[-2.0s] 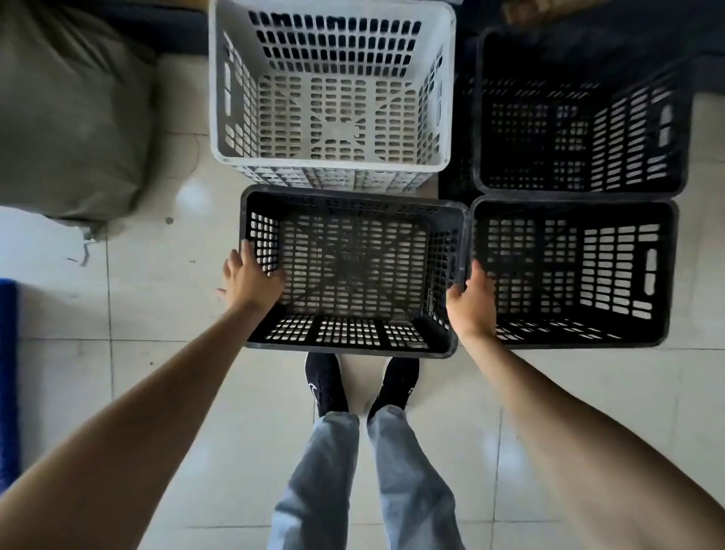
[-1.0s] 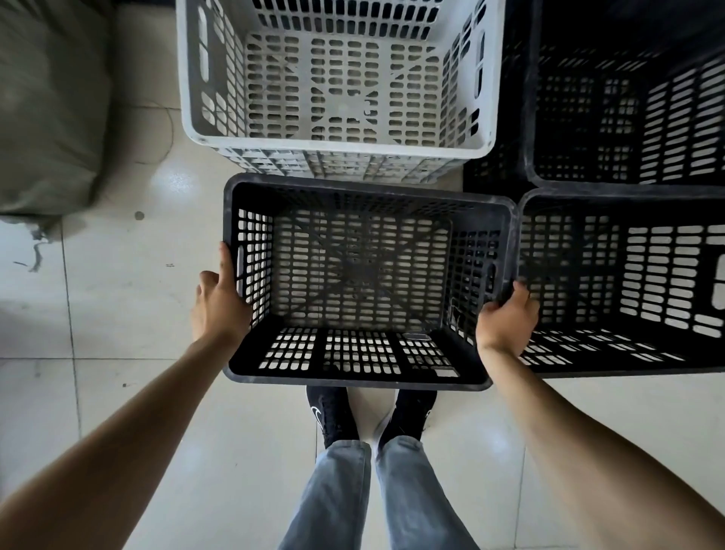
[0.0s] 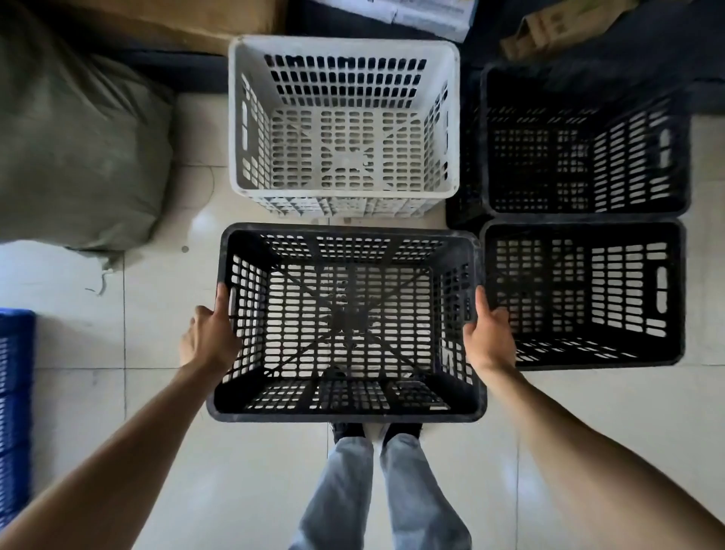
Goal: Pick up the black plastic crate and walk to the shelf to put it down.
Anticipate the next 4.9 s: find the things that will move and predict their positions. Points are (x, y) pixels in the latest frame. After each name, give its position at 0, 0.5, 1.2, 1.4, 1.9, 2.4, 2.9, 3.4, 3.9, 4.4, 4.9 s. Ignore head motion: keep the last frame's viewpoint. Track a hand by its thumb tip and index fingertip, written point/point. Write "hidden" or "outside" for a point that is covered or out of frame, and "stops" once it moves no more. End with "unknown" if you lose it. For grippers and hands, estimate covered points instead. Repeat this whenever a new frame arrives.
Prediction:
black plastic crate: (349, 322) (417, 345) hidden hidden hidden hidden hidden outside outside outside outside
left hand: (230, 336)/(222, 282) (198, 337)/(167, 243) unknown
right hand: (470, 321)/(482, 287) (634, 328)/(662, 268) unknown

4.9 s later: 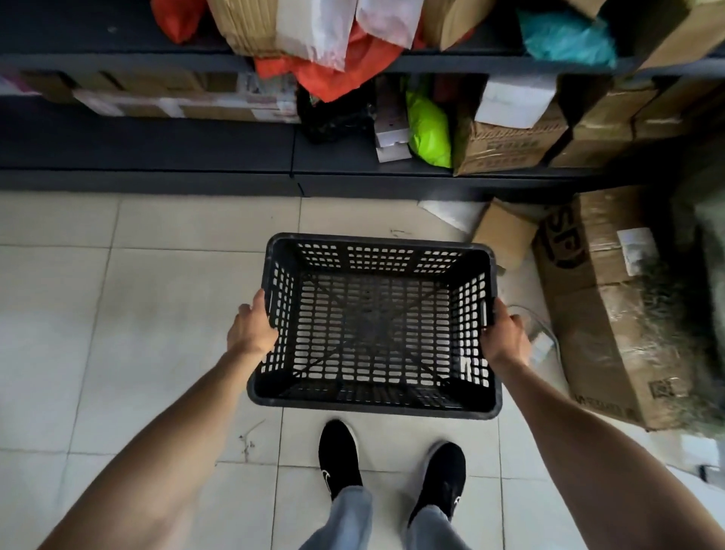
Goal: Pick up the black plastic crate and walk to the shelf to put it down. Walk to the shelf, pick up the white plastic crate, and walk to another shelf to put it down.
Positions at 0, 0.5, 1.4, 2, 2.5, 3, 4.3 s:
black plastic crate: (376, 325) (416, 339) (416, 339) (416, 339) hidden hidden hidden
left hand: (271, 325)/(265, 290) (299, 324)/(295, 283) unknown

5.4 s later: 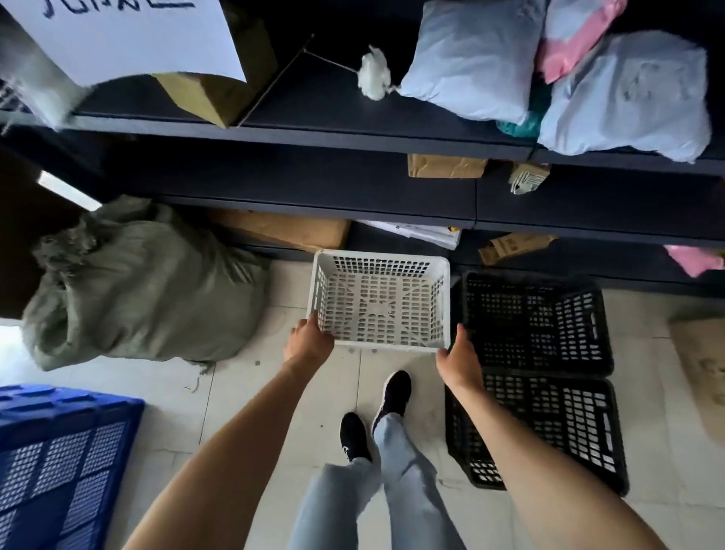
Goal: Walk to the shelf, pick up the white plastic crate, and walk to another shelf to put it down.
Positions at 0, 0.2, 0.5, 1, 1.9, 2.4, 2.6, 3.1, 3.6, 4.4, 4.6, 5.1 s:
white plastic crate: (379, 301) (379, 301) (379, 301) (381, 309) (382, 321) (379, 312) (388, 300) (451, 305) (522, 434) outside outside outside
left hand: (328, 335)/(323, 316) (335, 318)/(318, 300) (320, 302)/(307, 283) (322, 299)/(315, 277) (308, 304)/(308, 281) (284, 279)/(285, 247) (278, 259)/(283, 220) (346, 226)/(367, 189) (506, 309)/(542, 287) outside outside outside
right hand: (443, 348)/(461, 325) (433, 332)/(448, 313) (433, 317)/(445, 301) (438, 307)/(450, 288) (449, 317)/(456, 290) (474, 307)/(483, 275) (507, 304)/(518, 265) (613, 392)/(654, 348) outside outside outside outside

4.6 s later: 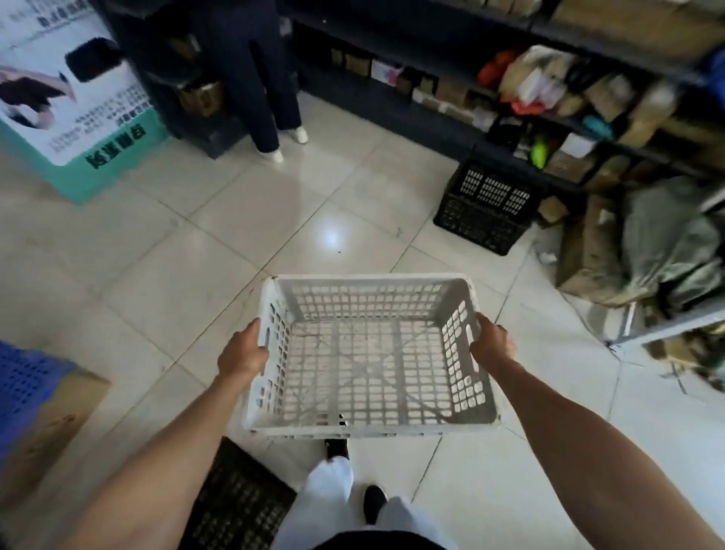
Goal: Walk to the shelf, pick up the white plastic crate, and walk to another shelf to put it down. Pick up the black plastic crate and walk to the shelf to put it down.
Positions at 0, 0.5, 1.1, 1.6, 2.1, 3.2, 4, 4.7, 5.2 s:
white plastic crate: (369, 356) (427, 275) (485, 186) (511, 139) (523, 144) (515, 154) stops
left hand: (259, 353)/(258, 320) (342, 234)/(349, 213) (418, 144)/(423, 132) (454, 103)/(459, 97) (473, 120)/(475, 111) (467, 136)/(473, 129) (467, 137)/(471, 128) (513, 107)/(513, 104) (493, 85)/(484, 85)
right hand: (477, 345)/(476, 316) (525, 296)/(532, 277) (573, 207)/(582, 196) (592, 157)/(599, 150) (587, 158)/(591, 149) (570, 167)/(576, 158) (569, 168)/(575, 158) (562, 126)/(558, 125) (525, 91)/(513, 93)

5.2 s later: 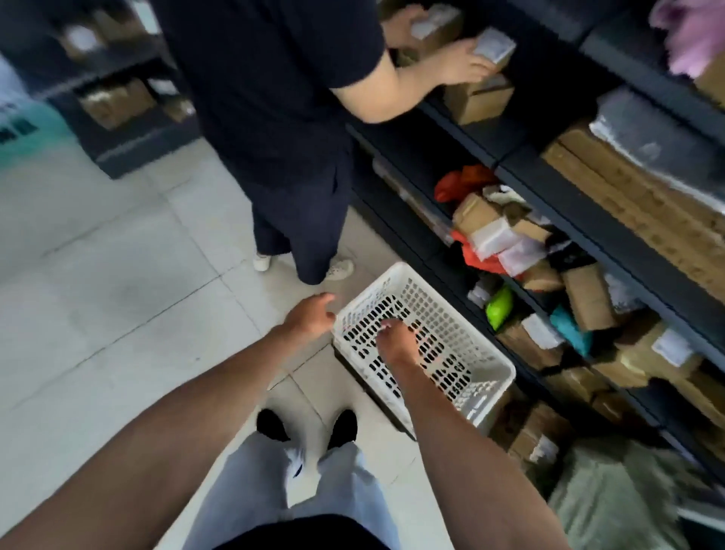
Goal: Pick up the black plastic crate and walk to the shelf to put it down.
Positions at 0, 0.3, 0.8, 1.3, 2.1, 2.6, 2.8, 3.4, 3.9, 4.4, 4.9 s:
left hand: (329, 314)/(331, 294) (130, 395)/(123, 375) outside outside outside outside outside outside outside outside outside
right hand: (388, 336)/(380, 321) (202, 373)/(204, 358) outside outside outside outside outside outside outside outside outside

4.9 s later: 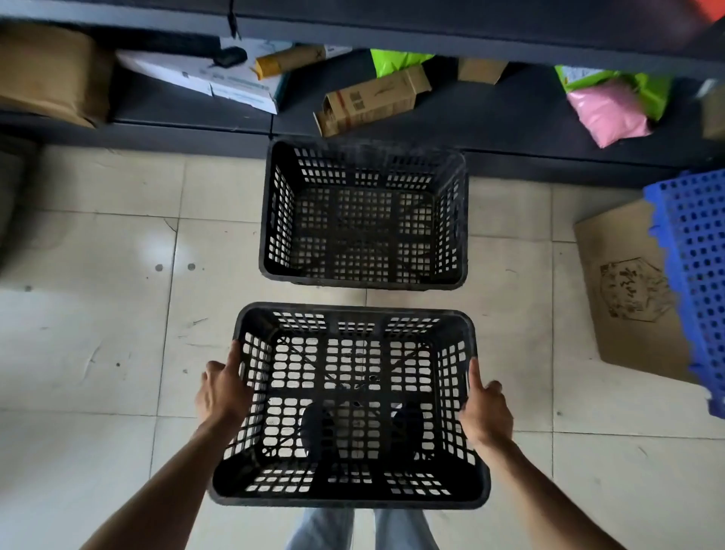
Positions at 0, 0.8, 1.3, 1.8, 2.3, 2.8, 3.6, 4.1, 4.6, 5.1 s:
black plastic crate with grid-ribbed base: (353, 405) (393, 405) outside outside outside outside outside hidden hidden hidden
left hand: (238, 385)/(239, 337) (74, 381)/(78, 290) outside unknown
right hand: (463, 406)/(479, 357) (707, 443)/outside outside unknown

